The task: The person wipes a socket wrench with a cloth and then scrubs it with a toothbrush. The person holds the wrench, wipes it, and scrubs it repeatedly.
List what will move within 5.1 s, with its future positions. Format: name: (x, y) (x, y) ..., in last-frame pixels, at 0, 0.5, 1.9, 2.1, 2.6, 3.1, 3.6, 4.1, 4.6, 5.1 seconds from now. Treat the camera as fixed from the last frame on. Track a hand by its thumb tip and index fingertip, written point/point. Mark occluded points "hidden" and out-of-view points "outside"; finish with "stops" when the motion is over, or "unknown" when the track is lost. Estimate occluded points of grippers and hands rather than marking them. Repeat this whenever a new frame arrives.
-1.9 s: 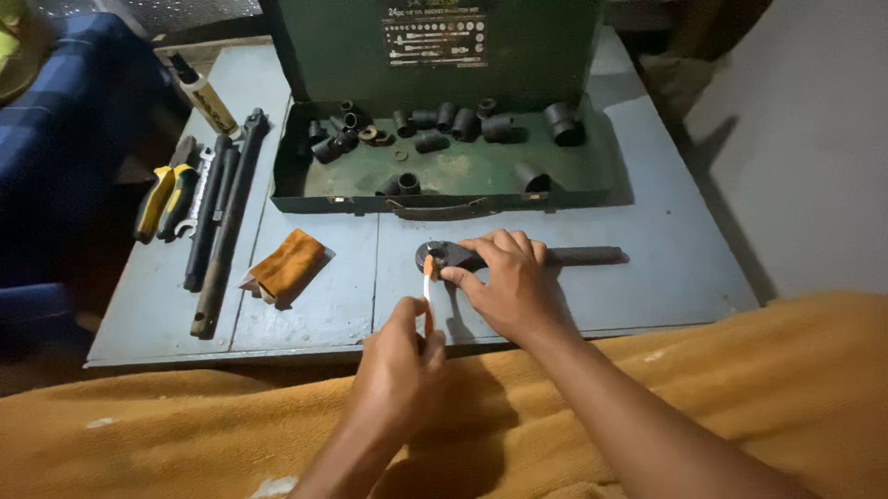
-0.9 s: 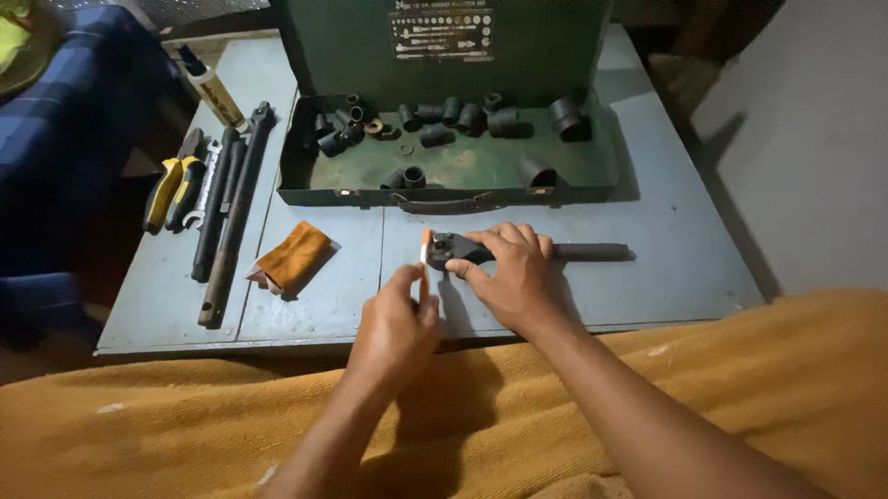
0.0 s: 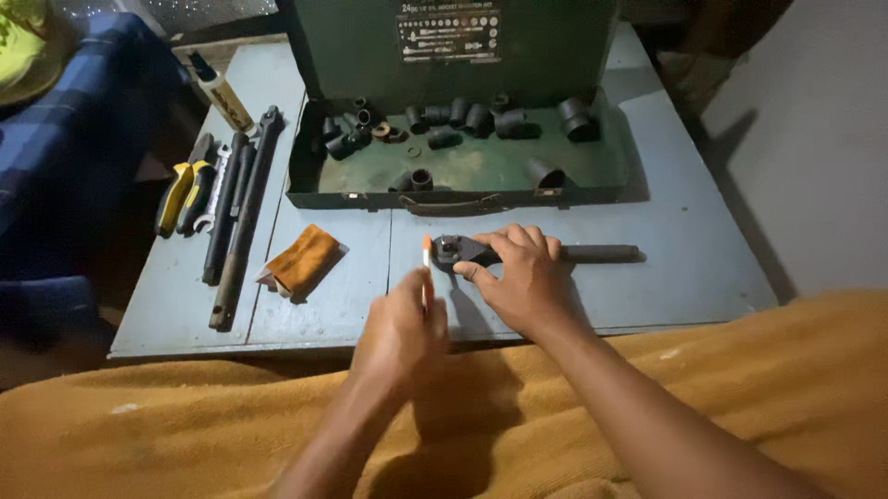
white and orange toothbrush: (427, 274) (439, 264) (427, 275) (430, 265) (427, 270) (422, 284) (431, 271) (433, 268) (403, 263) (394, 266)
left hand: (439, 299)/(430, 277) (450, 297)/(434, 271) (436, 310)/(426, 278) (440, 289)/(429, 252) (435, 295)/(423, 261) (430, 319)/(418, 283) (437, 304)/(425, 271) (437, 293)/(433, 262) (375, 296)/(399, 261) (369, 300)/(390, 272)

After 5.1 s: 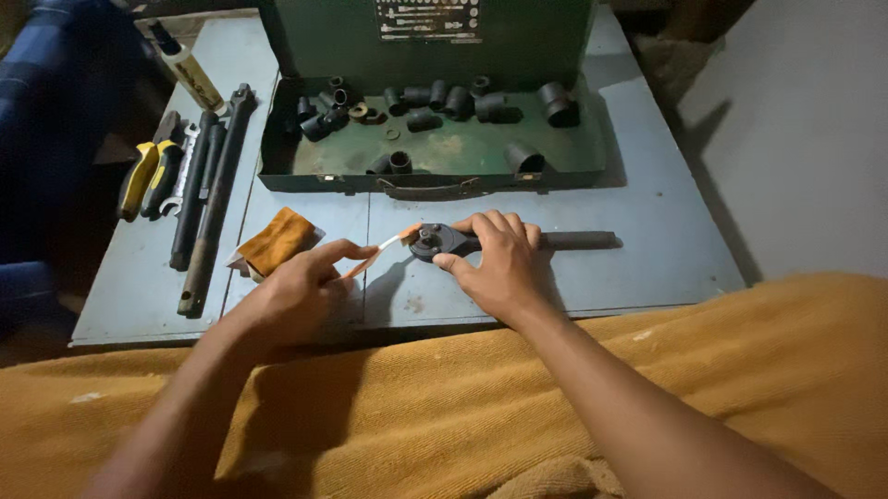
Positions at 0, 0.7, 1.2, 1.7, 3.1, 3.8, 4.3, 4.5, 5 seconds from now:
white and orange toothbrush: (375, 252) (369, 246) (403, 233) (376, 221) (385, 229) (362, 246) (375, 246) (361, 253) (373, 250)
left hand: (349, 286)/(370, 258) (335, 274)/(363, 252) (393, 231)/(376, 244) (366, 222)/(350, 225) (379, 231)/(362, 238) (349, 252)/(346, 264) (365, 249)/(353, 264) (350, 254)/(341, 270) (365, 250)/(349, 268)

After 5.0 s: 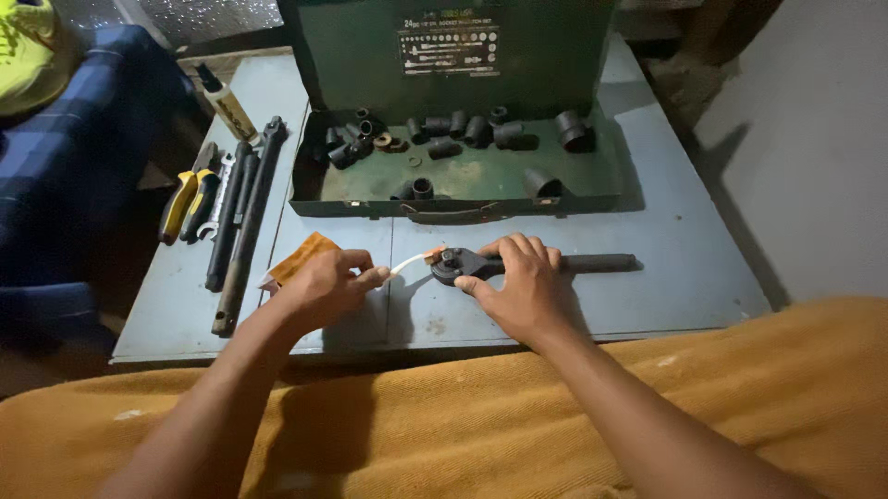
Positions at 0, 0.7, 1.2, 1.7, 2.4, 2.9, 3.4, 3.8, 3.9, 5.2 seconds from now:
white and orange toothbrush: (394, 270) (392, 272) (423, 262) (422, 260) (418, 263) (396, 271) (401, 270) (424, 264) (428, 263) (418, 262)
left hand: (386, 271)/(371, 288) (382, 274)/(374, 290) (413, 264)/(403, 283) (415, 264)/(404, 281) (411, 264)/(399, 281) (385, 276)/(377, 292) (392, 272)/(384, 288) (417, 263)/(405, 280) (421, 262)/(408, 277) (413, 262)/(401, 282)

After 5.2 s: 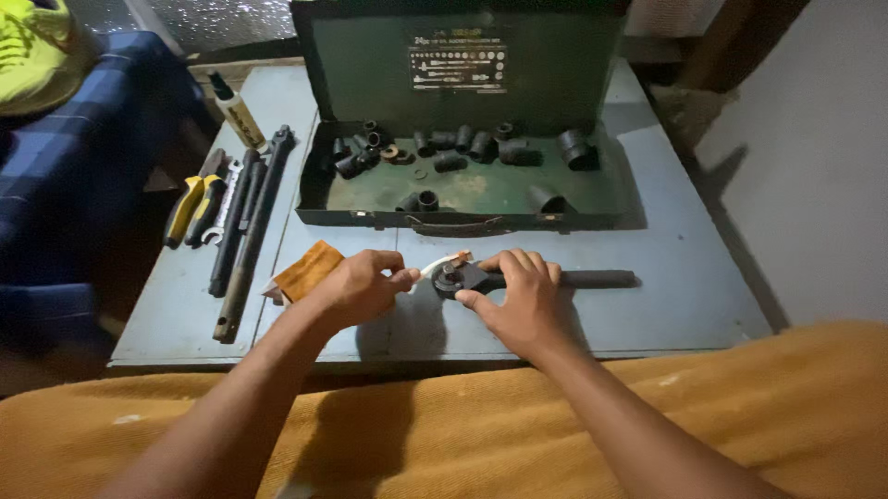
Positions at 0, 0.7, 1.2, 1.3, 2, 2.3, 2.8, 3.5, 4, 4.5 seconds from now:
white and orange toothbrush: (422, 273) (422, 274) (421, 273) (424, 273) (398, 271) (388, 274) (378, 284) (408, 255) (405, 263) (413, 262)
left hand: (417, 273)/(404, 292) (413, 276)/(403, 294) (410, 275)/(399, 291) (415, 274)/(405, 289) (389, 274)/(378, 289) (381, 279)/(376, 293) (371, 285)/(355, 301) (422, 271)/(430, 281) (435, 266)/(442, 268) (445, 266)/(454, 272)
right hand: (458, 299)/(486, 275) (457, 298)/(486, 272) (458, 298)/(487, 275) (458, 299)/(488, 273) (456, 296)/(485, 272) (451, 297)/(479, 271) (455, 297)/(482, 273) (457, 292)/(474, 262) (463, 266)/(486, 259) (462, 267)/(484, 257)

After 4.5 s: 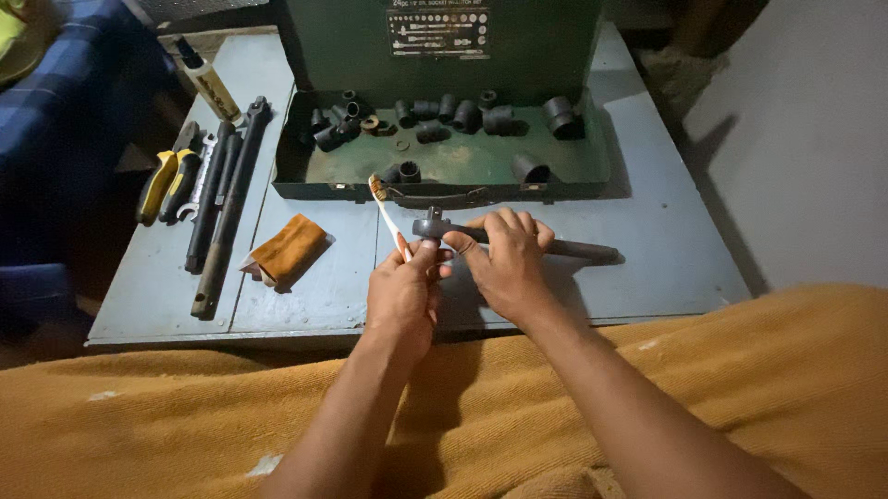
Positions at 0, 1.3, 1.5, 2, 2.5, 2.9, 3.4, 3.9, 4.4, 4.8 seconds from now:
white and orange toothbrush: (397, 236) (409, 220) (411, 221) (395, 220) (408, 269) (415, 243) (408, 258) (419, 254) (421, 261) (422, 269)
left hand: (429, 239)/(439, 246) (435, 229)/(441, 211) (438, 231)/(443, 212) (413, 217)/(424, 229) (413, 311)/(405, 272) (417, 288)/(408, 240) (415, 268)/(411, 246) (427, 263)/(415, 237) (431, 265)/(424, 252) (428, 283)/(426, 283)
right hand: (446, 240)/(469, 230) (439, 206)/(453, 222) (440, 206)/(457, 222) (460, 262)/(465, 253) (438, 259)/(458, 236) (440, 259)/(454, 227) (442, 263)/(455, 232) stops

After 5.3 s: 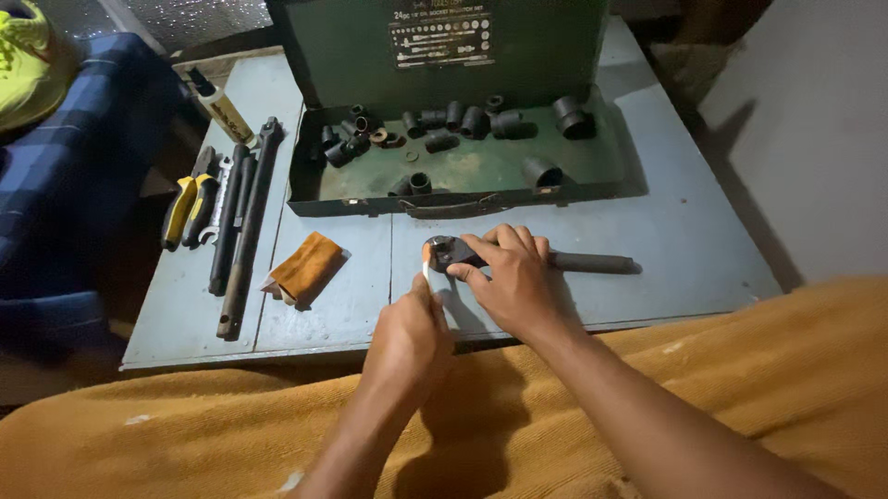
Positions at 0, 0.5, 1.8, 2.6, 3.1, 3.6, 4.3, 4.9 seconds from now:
left hand: (432, 298)/(430, 296) (437, 290)/(430, 285) (433, 298)/(424, 252) (423, 281)/(417, 246) (421, 292)/(415, 265) (436, 296)/(422, 266) (434, 282)/(426, 254) (431, 282)/(421, 254)

